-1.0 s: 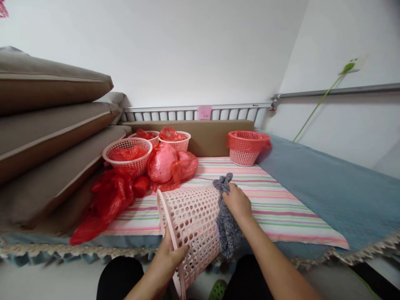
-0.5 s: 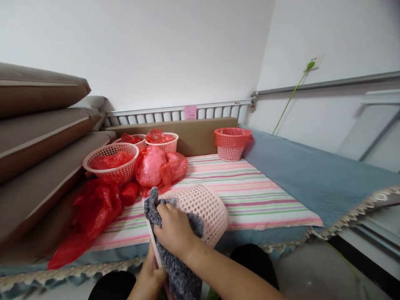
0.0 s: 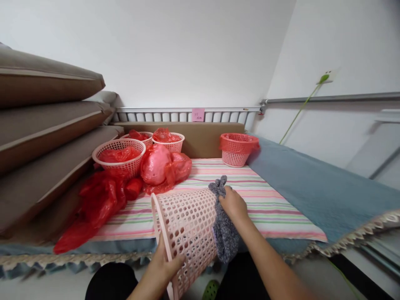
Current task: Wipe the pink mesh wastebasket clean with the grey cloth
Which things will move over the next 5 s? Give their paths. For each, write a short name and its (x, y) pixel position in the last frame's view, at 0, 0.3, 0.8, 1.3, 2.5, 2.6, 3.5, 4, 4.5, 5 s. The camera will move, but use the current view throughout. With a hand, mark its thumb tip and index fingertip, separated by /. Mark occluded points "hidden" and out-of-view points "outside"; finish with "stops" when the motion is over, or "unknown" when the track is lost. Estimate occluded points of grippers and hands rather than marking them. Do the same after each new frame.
pink mesh wastebasket: (188, 233) (187, 236) (184, 238) (182, 219) (181, 227) (181, 225) (180, 229) (183, 223) (182, 229) (184, 225)
grey cloth: (224, 223) (213, 228) (212, 231) (218, 221) (208, 221) (194, 231) (212, 220) (179, 242) (220, 219) (178, 246)
left hand: (185, 250)/(172, 218) (183, 244)/(172, 215) (178, 256)/(166, 230) (183, 240)/(175, 209) (184, 239)/(180, 218) (184, 244)/(180, 223) (182, 242)/(174, 219) (181, 259)/(177, 242) (185, 257)/(182, 236) (186, 266)/(182, 261)
right hand: (224, 195)/(225, 191) (203, 200)/(203, 196) (205, 204)/(203, 198) (217, 196)/(218, 193) (204, 199)/(203, 194) (186, 209)/(184, 202) (211, 193)/(211, 189) (166, 220)/(166, 214) (218, 195)/(219, 191) (159, 229)/(159, 222)

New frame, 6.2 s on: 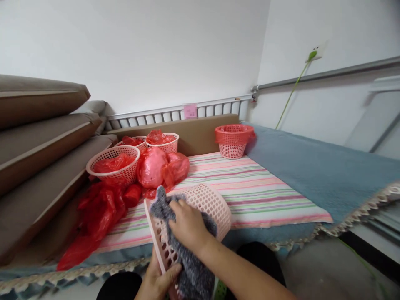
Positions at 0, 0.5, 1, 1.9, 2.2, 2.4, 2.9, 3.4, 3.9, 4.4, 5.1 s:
pink mesh wastebasket: (188, 228) (185, 237) (193, 232) (183, 236) (179, 236) (181, 232) (180, 235) (181, 234) (183, 236) (183, 237) (182, 242)
grey cloth: (188, 243) (220, 222) (178, 251) (214, 226) (201, 228) (186, 238) (200, 241) (219, 220) (194, 238) (202, 238) (215, 234)
left hand: (178, 258)/(163, 226) (177, 241)/(165, 216) (176, 260)/(162, 229) (181, 255)/(165, 220) (174, 253)/(166, 230) (174, 257)/(166, 233) (176, 257)/(159, 236) (171, 238)/(161, 215) (175, 250)/(163, 223) (177, 257)/(160, 231) (173, 246)/(160, 220)
right hand: (175, 216)/(173, 209) (215, 193)/(215, 188) (159, 233)/(157, 225) (206, 200)/(204, 193) (186, 203)/(187, 192) (166, 221)/(168, 212) (189, 212)/(182, 202) (216, 198)/(215, 188) (176, 210)/(174, 200) (191, 205)/(187, 195) (203, 207)/(199, 195)

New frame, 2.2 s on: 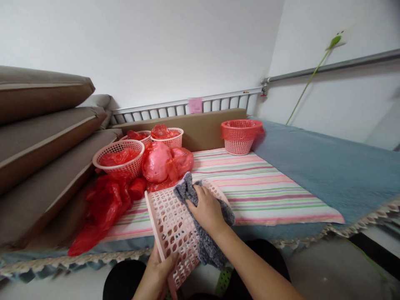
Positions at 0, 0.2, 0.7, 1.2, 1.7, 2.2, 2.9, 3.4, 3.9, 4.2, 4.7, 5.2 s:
pink mesh wastebasket: (184, 230) (186, 226) (185, 229) (186, 228) (188, 231) (188, 231) (187, 236) (194, 227) (192, 236) (197, 231) (190, 236) (192, 232)
grey cloth: (206, 223) (191, 233) (205, 236) (225, 216) (200, 233) (207, 234) (220, 230) (183, 242) (228, 221) (186, 243) (219, 221) (204, 210)
left hand: (179, 247)/(170, 223) (179, 250)/(170, 227) (181, 250)/(164, 229) (177, 232)/(166, 209) (180, 243)/(168, 217) (182, 251)/(164, 224) (179, 240)/(165, 213) (179, 248)/(164, 222) (183, 253)/(166, 225) (183, 255)/(169, 224) (184, 254)/(171, 226) (184, 256)/(166, 226)
right hand: (191, 198)/(192, 187) (171, 215)/(173, 206) (194, 207)/(187, 197) (222, 194)/(221, 184) (181, 205)/(179, 194) (197, 201)/(192, 190) (209, 203)/(205, 190) (163, 226)/(158, 211) (220, 191)/(219, 182) (171, 218)/(166, 204) (211, 193)/(208, 183) (205, 172)/(199, 172)

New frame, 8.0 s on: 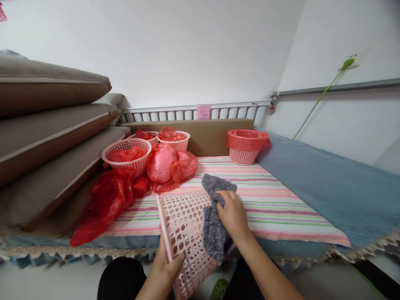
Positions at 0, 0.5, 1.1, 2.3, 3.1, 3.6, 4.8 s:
pink mesh wastebasket: (194, 239) (200, 234) (199, 239) (201, 238) (207, 239) (205, 233) (204, 230)
grey cloth: (216, 216) (186, 241) (231, 218) (232, 221) (178, 242) (225, 224) (236, 223)
left hand: (186, 248)/(174, 219) (183, 258)/(166, 225) (183, 264)/(168, 229) (188, 266)/(175, 228) (183, 248)/(169, 214) (190, 251)/(175, 223) (197, 239)/(184, 215)
right hand: (221, 202)/(214, 193) (190, 217)/(177, 209) (238, 203)/(231, 194) (235, 204)/(228, 195) (177, 227)/(165, 215) (229, 207)/(222, 194) (244, 209)/(236, 197)

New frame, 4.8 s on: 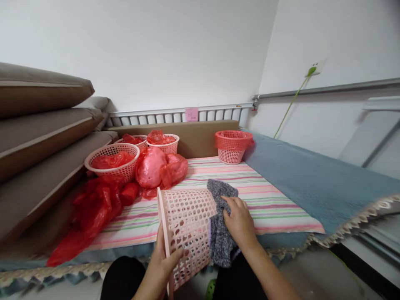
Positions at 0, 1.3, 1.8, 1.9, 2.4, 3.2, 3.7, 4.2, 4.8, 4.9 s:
pink mesh wastebasket: (191, 232) (196, 237) (198, 231) (198, 232) (194, 239) (190, 245) (200, 235) (197, 241) (199, 231) (200, 231)
grey cloth: (223, 222) (230, 228) (175, 244) (181, 243) (221, 228) (216, 227) (180, 243) (227, 219) (177, 244) (180, 242)
left hand: (183, 243)/(171, 219) (186, 258)/(173, 226) (184, 268)/(174, 234) (185, 264)/(171, 232) (185, 241)/(173, 217) (186, 260)/(175, 231) (183, 255)/(174, 231) (191, 266)/(185, 237) (194, 271)/(185, 239) (196, 273)/(186, 238)
right hand: (229, 208)/(222, 196) (237, 212)/(232, 200) (174, 236)/(159, 217) (188, 230)/(174, 213) (229, 213)/(220, 200) (222, 212)/(213, 199) (184, 228)/(171, 213) (230, 203)/(223, 192) (174, 231)/(161, 215) (182, 227)/(168, 212)

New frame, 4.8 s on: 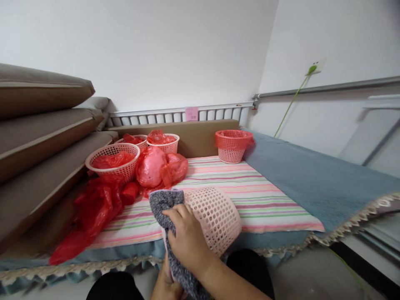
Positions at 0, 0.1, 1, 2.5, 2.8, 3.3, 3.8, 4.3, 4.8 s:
pink mesh wastebasket: (199, 229) (200, 229) (200, 236) (196, 239) (195, 240) (202, 235) (198, 242) (201, 239) (197, 244)
grey cloth: (177, 242) (180, 240) (199, 233) (215, 218) (221, 217) (175, 242) (228, 217) (196, 233) (215, 219)
left hand: (193, 268)/(185, 238) (195, 270)/(186, 236) (188, 247)/(173, 220) (193, 266)/(189, 238) (189, 251)/(179, 222) (182, 246)/(174, 221) (188, 257)/(178, 228) (187, 257)/(174, 226) (190, 261)/(178, 230)
right hand: (174, 229)/(161, 213) (182, 226)/(168, 211) (202, 212)/(192, 199) (217, 201)/(210, 190) (224, 200)/(219, 190) (176, 226)/(164, 213) (229, 201)/(223, 191) (195, 210)/(186, 199) (216, 201)/(210, 191)

